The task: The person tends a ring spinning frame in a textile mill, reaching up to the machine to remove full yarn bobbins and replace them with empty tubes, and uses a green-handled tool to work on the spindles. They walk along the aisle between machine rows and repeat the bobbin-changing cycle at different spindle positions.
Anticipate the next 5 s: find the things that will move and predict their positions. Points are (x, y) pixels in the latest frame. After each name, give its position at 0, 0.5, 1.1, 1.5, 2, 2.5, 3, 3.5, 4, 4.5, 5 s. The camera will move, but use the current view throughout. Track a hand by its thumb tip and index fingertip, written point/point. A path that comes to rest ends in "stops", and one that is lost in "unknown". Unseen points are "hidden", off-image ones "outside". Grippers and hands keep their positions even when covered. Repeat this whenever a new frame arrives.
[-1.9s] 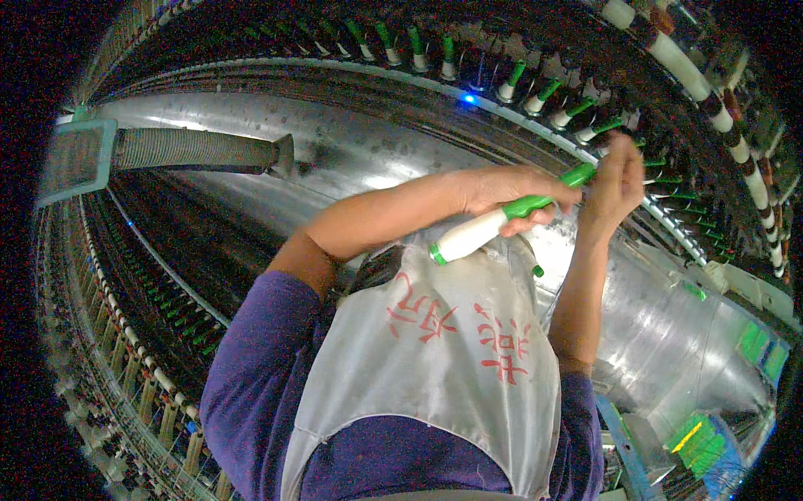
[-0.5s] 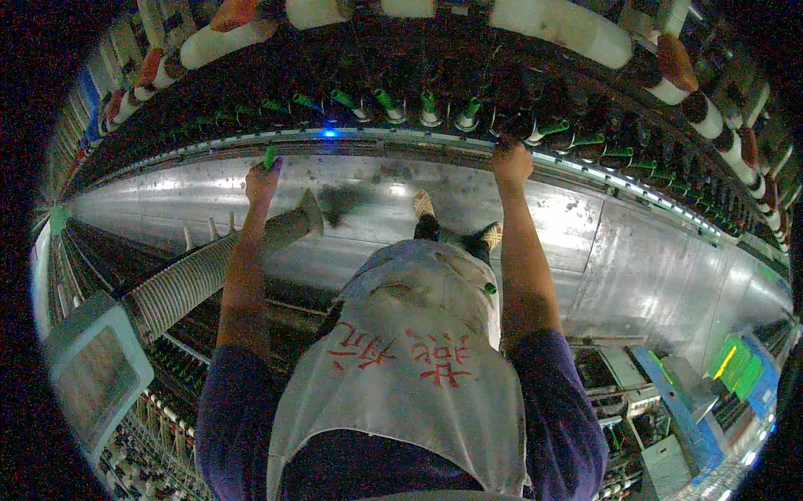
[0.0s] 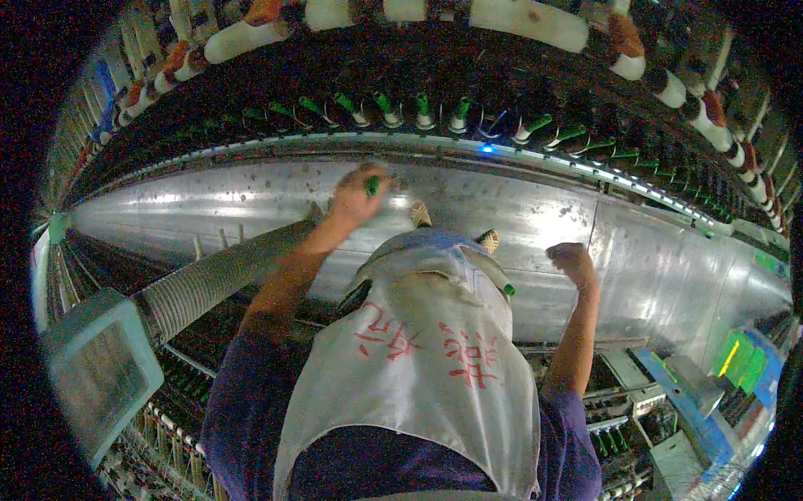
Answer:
green bobbin with white yarn: (371, 188) (501, 99) (495, 113) (498, 121) (498, 121) (498, 121) (498, 121) (498, 121) (498, 121) hidden hidden
white segmented clearer roller: (527, 21) (527, 21) (527, 21) (527, 21) (514, 19) (464, 70) (330, 95) (500, 20) outside outside hidden
left hand: (383, 185)/(381, 173) (504, 100)/(487, 90) (502, 111)/(485, 100) (481, 130)/(481, 109) (523, 17)/(546, 1) (463, 80)/(473, 30) (345, 110)/(313, 67) (504, 19)/(537, 5) (503, 60)/(522, 23) (436, 320)/(433, 309) (268, 371)/(260, 363)
right hand: (549, 251)/(549, 250) (550, 268)/(543, 273) (647, 307)/(643, 303) (590, 87)/(583, 84) (542, 98)/(535, 97) (519, 101)/(515, 90) outside (607, 203)/(611, 201) (594, 255)/(587, 243) (545, 307)/(543, 298) (478, 328)/(479, 313)

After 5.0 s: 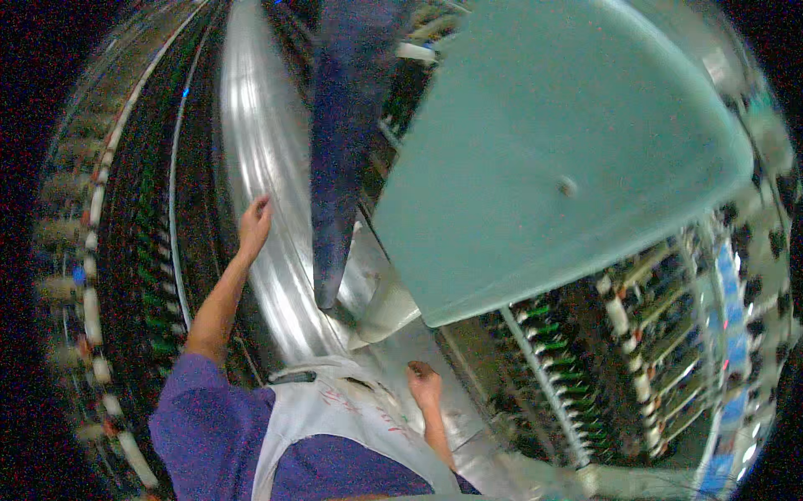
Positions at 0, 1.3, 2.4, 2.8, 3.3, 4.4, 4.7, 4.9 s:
green bobbin with white yarn: hidden (436, 179) (452, 207) (464, 187) (416, 196) (391, 172) (410, 178) (384, 174)
left hand: (270, 206)/(267, 199) (315, 223)/(318, 224) (461, 215)/(460, 211) (472, 194)/(471, 193) (444, 177)/(444, 196) (423, 157)/(422, 172) (412, 149)/(412, 156) (423, 173)/(421, 187)
right hand: (403, 373)/(411, 366) (383, 308)/(392, 310) (391, 358)/(389, 363) (391, 352)/(391, 357) (414, 256)/(409, 261) (408, 176)/(407, 178) (386, 176)/(386, 176) (428, 185)/(425, 187)

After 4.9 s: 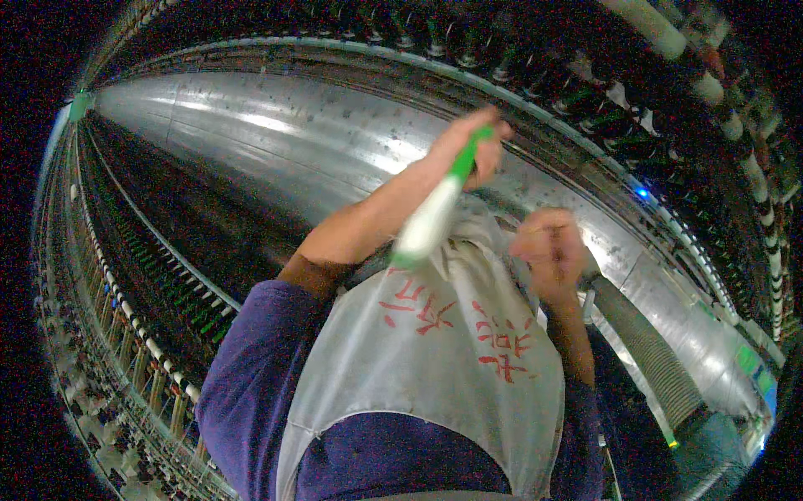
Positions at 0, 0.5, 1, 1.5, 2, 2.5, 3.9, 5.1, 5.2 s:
green bobbin with white yarn: (447, 193) (365, 165) (298, 101) (336, 79) (289, 95) (295, 88) (536, 56) hidden hidden
white segmented clearer roller: (646, 23) (646, 23) (646, 23) (646, 23) (646, 23) (646, 23) (646, 23) outside (609, 89)
left hand: (490, 108)/(504, 135) (417, 166)/(405, 171) (328, 73)/(321, 81) (349, 78)/(341, 73) (318, 66)/(316, 73) (329, 67)/(319, 74) (544, 55)/(535, 42) (663, 14)/(701, 26) (630, 103)/(670, 109)
right hand: (548, 216)/(541, 216) (714, 251)/(717, 243) (519, 133)/(530, 130) (537, 118)/(544, 114) (504, 115)/(511, 104) (503, 121)/(507, 116) (546, 169)/(543, 166) (546, 66)/(548, 57) (588, 53)/(589, 44)

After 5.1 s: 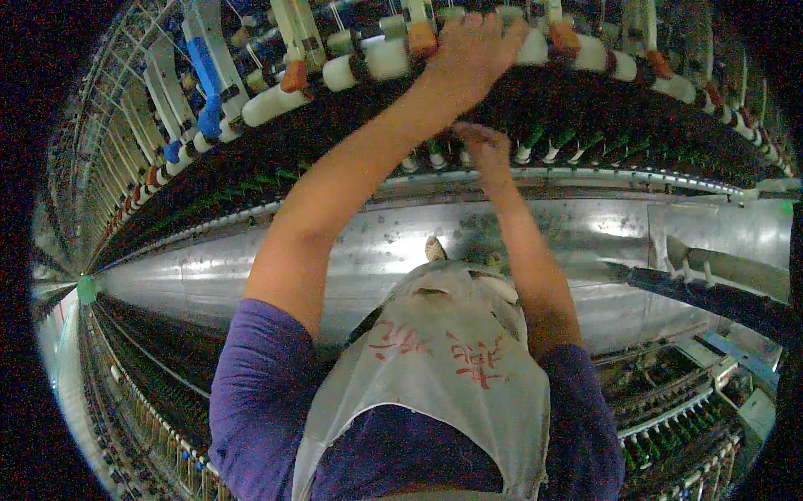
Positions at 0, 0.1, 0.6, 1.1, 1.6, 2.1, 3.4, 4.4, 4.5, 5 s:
white segmented clearer roller: (477, 48) (512, 144) (377, 192) (384, 193) (471, 16) (486, 41) hidden hidden hidden hidden
left hand: (512, 45)/(542, 26) (528, 153)/(556, 134) (385, 209)/(379, 167) (397, 206)/(396, 166) outside (436, 200)/(448, 176) (253, 351)/(251, 350) (206, 390)/(207, 392) (207, 388)/(209, 390) (193, 390)/(198, 395)
right hand: (467, 138)/(465, 127) (488, 110)/(486, 99) outside (512, 101)/(516, 98) (587, 231)/(584, 234) (521, 231)/(516, 222) (214, 283)/(215, 279) (191, 343)/(193, 342) (190, 346)/(192, 346) (180, 352)/(183, 354)

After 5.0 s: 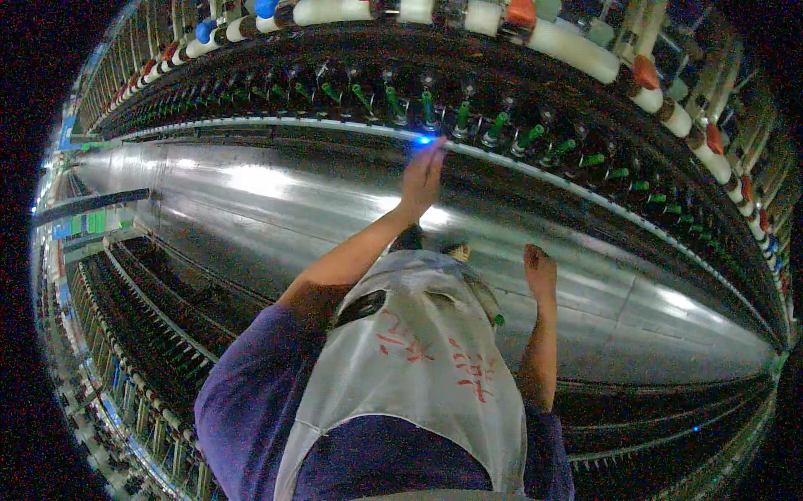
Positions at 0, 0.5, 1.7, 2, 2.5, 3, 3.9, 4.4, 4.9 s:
green bobbin with thin yarn winding: (428, 109) (435, 100) (458, 150) (488, 165) (577, 238) (553, 211) (313, 175) (258, 148) (258, 149)
left hand: (440, 158)/(438, 144) (451, 96)/(439, 87) (497, 117)/(509, 121) (527, 110)/(540, 122) (625, 176)/(626, 199) (584, 143)/(585, 146) (343, 186)/(341, 185) (271, 149)/(260, 156) (272, 154)/(262, 159)
right hand: (527, 250)/(528, 243) (534, 284)/(536, 278) (457, 253)/(471, 268) (532, 274)/(528, 289) (562, 302)/(554, 267) (559, 296)/(550, 283) (672, 253)/(666, 248) (440, 169)/(450, 163) (441, 148)/(445, 146)

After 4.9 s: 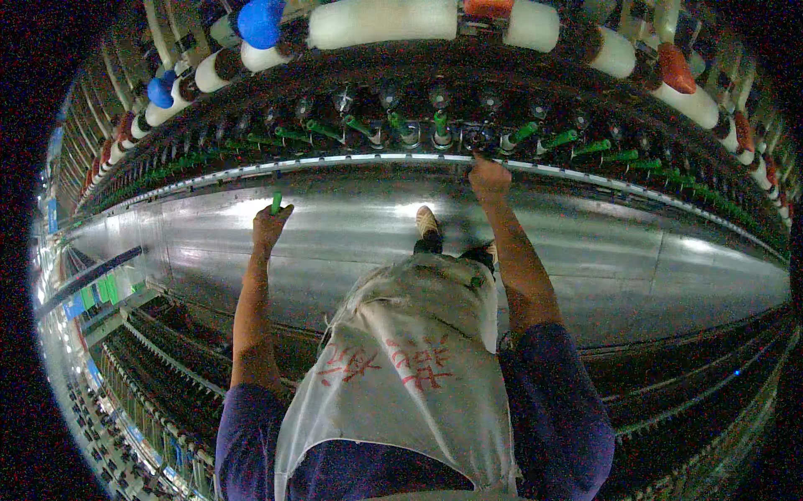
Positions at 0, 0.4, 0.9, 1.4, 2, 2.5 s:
green bobbin with thin yarn winding: (275, 208) (300, 198) (453, 165) (477, 108) (478, 117) (485, 134)
left hand: (291, 207)/(279, 214) (314, 199)/(297, 194) (457, 176)/(454, 163) (485, 113)/(471, 96) (484, 130)/(468, 113) (469, 135)/(468, 115)
right hand: (476, 164)/(478, 161) (497, 167)/(498, 162) (521, 230)/(523, 226) (559, 234)/(552, 232) (528, 91)/(510, 84) (504, 99)/(503, 92)

